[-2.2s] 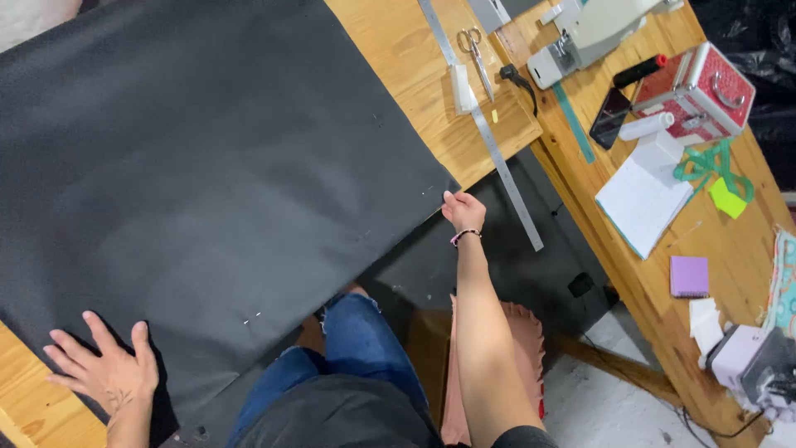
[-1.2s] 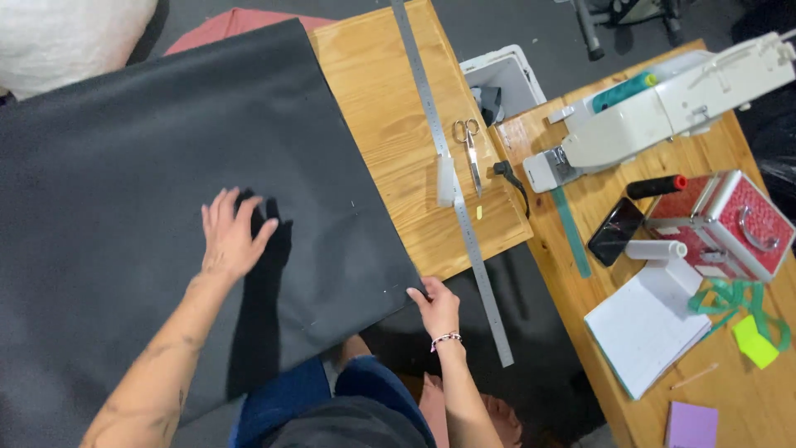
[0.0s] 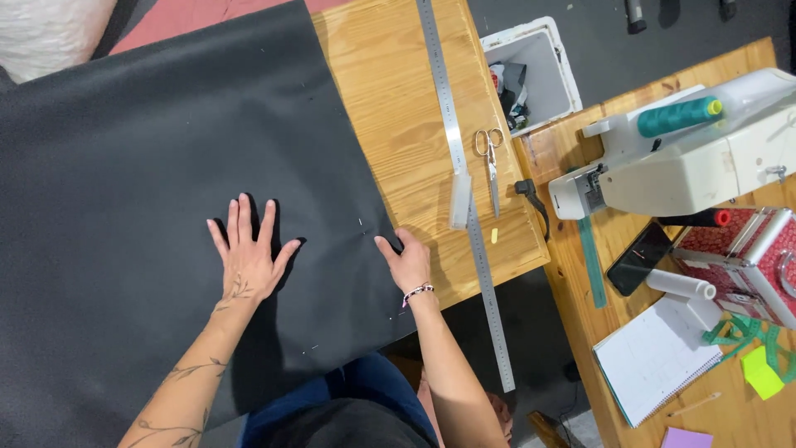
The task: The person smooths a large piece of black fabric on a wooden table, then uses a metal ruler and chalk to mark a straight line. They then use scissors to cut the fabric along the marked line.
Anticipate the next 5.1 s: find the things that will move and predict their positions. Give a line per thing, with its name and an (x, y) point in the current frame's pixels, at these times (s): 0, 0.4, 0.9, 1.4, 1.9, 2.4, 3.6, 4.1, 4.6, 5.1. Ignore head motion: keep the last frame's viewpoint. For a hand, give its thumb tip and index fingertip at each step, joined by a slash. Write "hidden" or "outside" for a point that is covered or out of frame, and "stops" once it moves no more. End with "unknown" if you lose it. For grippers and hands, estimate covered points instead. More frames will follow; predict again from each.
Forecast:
large black fabric: (168, 224) (172, 231) (166, 244) (166, 244) (166, 244) (166, 244) (166, 244) (184, 250) (180, 253) (167, 233)
left hand: (297, 241)/(272, 204) (300, 240)/(276, 204) (295, 195)/(273, 168) (301, 69)/(278, 22) (276, 92)/(258, 45) (124, 341)/(74, 330) (255, 410)/(265, 389) (167, 440)/(178, 444) (161, 447)/outside outside
right hand: (379, 238)/(391, 236) (375, 240)/(388, 239) (295, 204)/(308, 161) (295, 209)/(311, 166) (293, 205)/(308, 160) (295, 208)/(308, 165) (342, 325)/(353, 293) (413, 310)/(428, 311) (413, 314)/(431, 313) (407, 313)/(425, 311)

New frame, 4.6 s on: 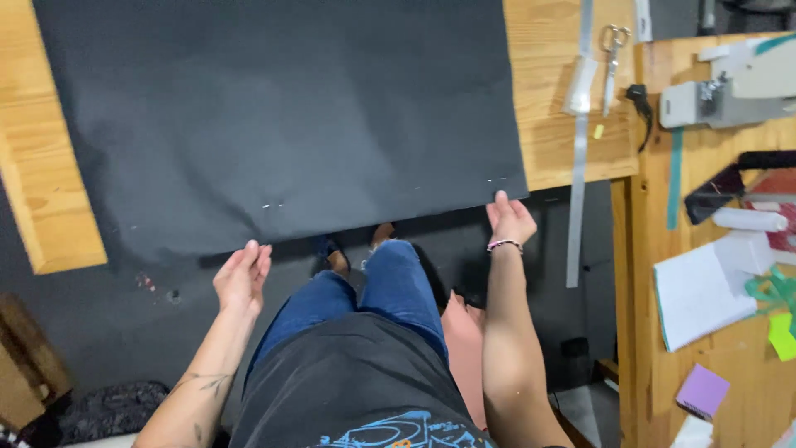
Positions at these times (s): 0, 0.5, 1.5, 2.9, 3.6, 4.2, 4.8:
large black fabric: (286, 87) (283, 59) (344, 41) (344, 41) (344, 41) (344, 41) (342, 32)
small sewing pin: (496, 180) (496, 180) (512, 179) (510, 184) (493, 187) (492, 183) (492, 179)
left hand: (254, 244)/(247, 252) (331, 249)/(331, 254) (503, 185)/(520, 139) (500, 196)/(527, 154) (491, 196)/(520, 138) (488, 199)/(511, 144) (486, 178)/(502, 158)
right hand: (501, 192)/(512, 200) (495, 189)/(508, 197) (509, 182)/(521, 178) (508, 186)/(510, 187) (491, 188)/(492, 186) stops

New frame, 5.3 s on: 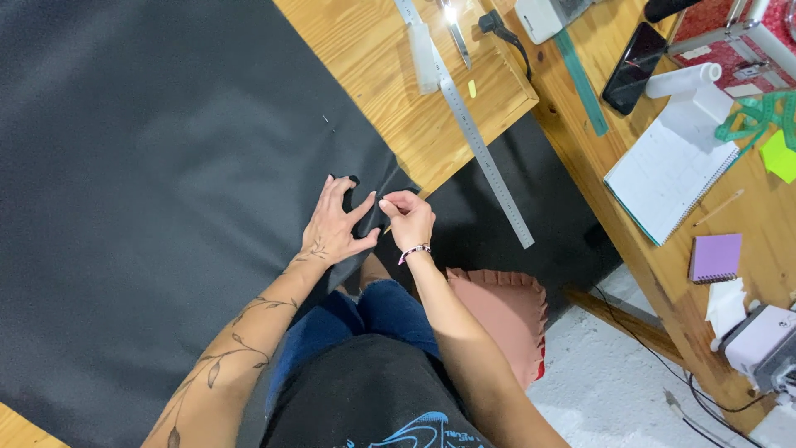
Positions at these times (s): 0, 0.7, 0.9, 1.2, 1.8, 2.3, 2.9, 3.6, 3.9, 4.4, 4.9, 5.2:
large black fabric: (155, 174) (147, 176) (121, 199) (105, 210) (98, 210) (82, 228) (75, 241) (85, 256) (94, 259) (85, 259) (70, 243) (77, 246)
small sewing pin: hidden hidden (334, 199) (334, 199) (324, 199) (371, 137) (367, 132) (361, 125) hidden hidden hidden hidden
left hand: (378, 227)/(374, 195) (362, 193)/(359, 182) (342, 197)/(330, 207) (306, 210)/(309, 214) (303, 215)/(306, 209) (288, 235)/(287, 225) (202, 152)/(203, 137) (155, 95)/(164, 112) (173, 128)/(188, 132) (162, 123)/(166, 112) (164, 106)/(151, 39) (176, 103)/(175, 38)
right hand: (381, 202)/(385, 198) (372, 201)/(384, 183) (325, 247)/(320, 231) (329, 229)/(330, 218) (323, 202)/(324, 197) (365, 139)/(370, 133) (232, 170)/(206, 113) (197, 134)/(189, 112) (207, 130)/(208, 121) (169, 34)/(164, 9) (195, 50)/(193, 51) (219, 40)/(207, 39)

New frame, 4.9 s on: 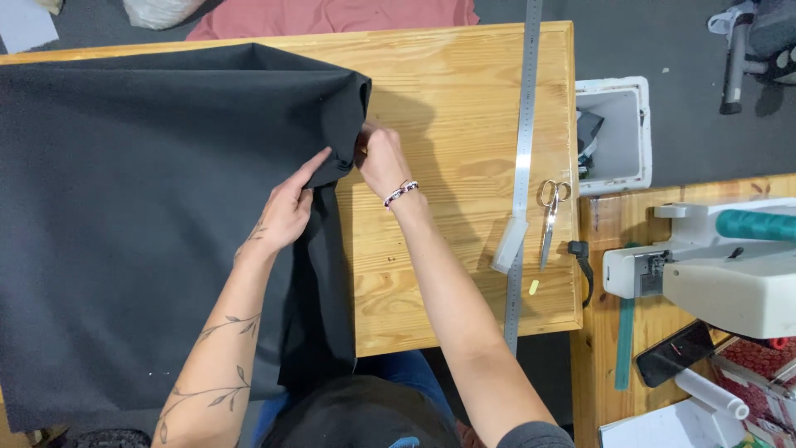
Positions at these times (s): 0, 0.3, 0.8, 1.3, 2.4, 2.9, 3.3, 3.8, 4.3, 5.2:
large black fabric: (162, 230) (163, 231) (182, 219) (218, 194) (189, 218) (189, 218) (189, 218) (232, 210) (239, 205) (241, 198)
left hand: (304, 190)/(331, 147) (314, 191)/(346, 149) (346, 177)/(329, 128) (362, 205)/(373, 171) (102, 305)/(67, 277) (296, 270)/(289, 234) (382, 123)/(381, 79) (368, 48)/(370, 40) (365, 40)/(359, 29) (366, 36)/(363, 40)
right hand: (351, 147)/(349, 149) (372, 145)/(363, 138) (403, 91)/(400, 98) (471, 205)/(472, 199) (357, 343)/(385, 310) (359, 315)/(384, 298) (360, 321)/(394, 300) (360, 323)/(394, 298) (359, 322)/(394, 297) (371, 330)/(396, 304)

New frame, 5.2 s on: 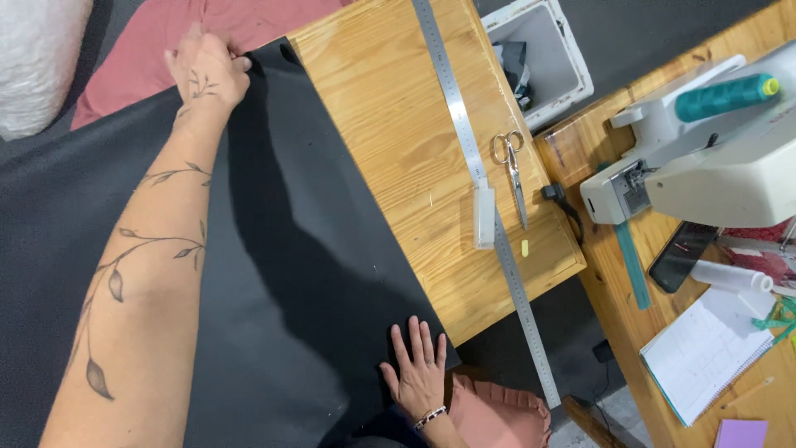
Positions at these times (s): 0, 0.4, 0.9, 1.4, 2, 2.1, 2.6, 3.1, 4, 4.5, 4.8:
large black fabric: (187, 286) (185, 283) (160, 305) (145, 320) (134, 323) (130, 323) (143, 311) (145, 312) (129, 279) (154, 291) (132, 307)
small sewing pin: (374, 263) (374, 263) (374, 263) (374, 263) (374, 263) (374, 263) (374, 263) (374, 263) (374, 263) (374, 263) (360, 254)
small sewing pin: hidden hidden (416, 272) (265, 102) (257, 118) (261, 112) (261, 114) (257, 108) (243, 77) stops
left hand: (241, 61)/(239, 67) (240, 60)/(239, 65) (249, 65)/(244, 63) (246, 64)/(238, 57) (235, 63)/(237, 63) (233, 65)/(236, 64) (233, 83)/(231, 80) (246, 104)/(247, 98) (275, 138)/(253, 92) (292, 156)/(254, 97) (312, 211)/(301, 195)
right hand: (380, 363)/(394, 327) (411, 314)/(420, 301) (418, 276)/(421, 281) (256, 101)/(262, 105) (246, 117)/(257, 117) (251, 114)/(258, 114) (255, 116)/(263, 111) (246, 109)/(261, 104) (306, 133)/(296, 102) (345, 156)/(338, 140) (337, 199)/(335, 192)

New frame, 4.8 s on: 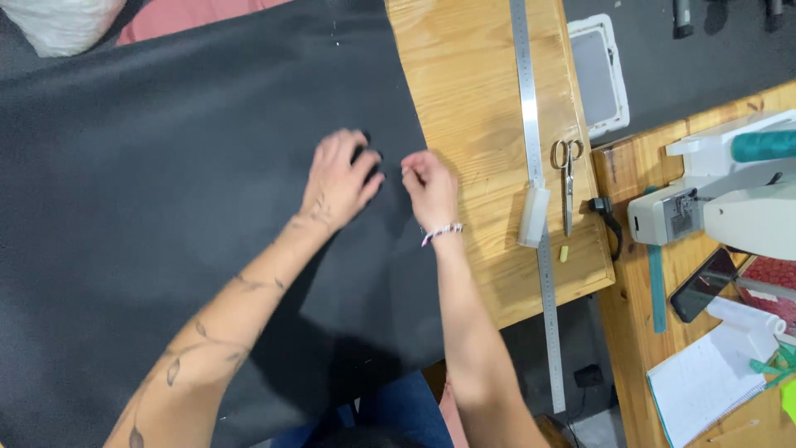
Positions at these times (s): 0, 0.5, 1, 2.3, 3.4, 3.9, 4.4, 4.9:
large black fabric: (211, 224) (211, 224) (211, 224) (197, 234) (215, 231) (215, 231) (223, 221) (230, 207)
small sewing pin: (413, 228) (392, 215) (392, 215) (392, 205) hidden hidden hidden hidden
left hand: (379, 178)/(374, 161) (387, 214)/(383, 177) (384, 222)/(381, 184) (380, 225)/(385, 194) (415, 247)/(405, 181) (353, 387)/(340, 364) (367, 352)/(359, 358) (365, 346)/(360, 337)
right hand: (406, 171)/(404, 164) (394, 214)/(396, 210) (395, 214)/(394, 210) (392, 201)/(419, 195) (488, 201)/(491, 199) (384, 330)/(376, 323) (377, 337)/(370, 325) (377, 332)/(373, 317)

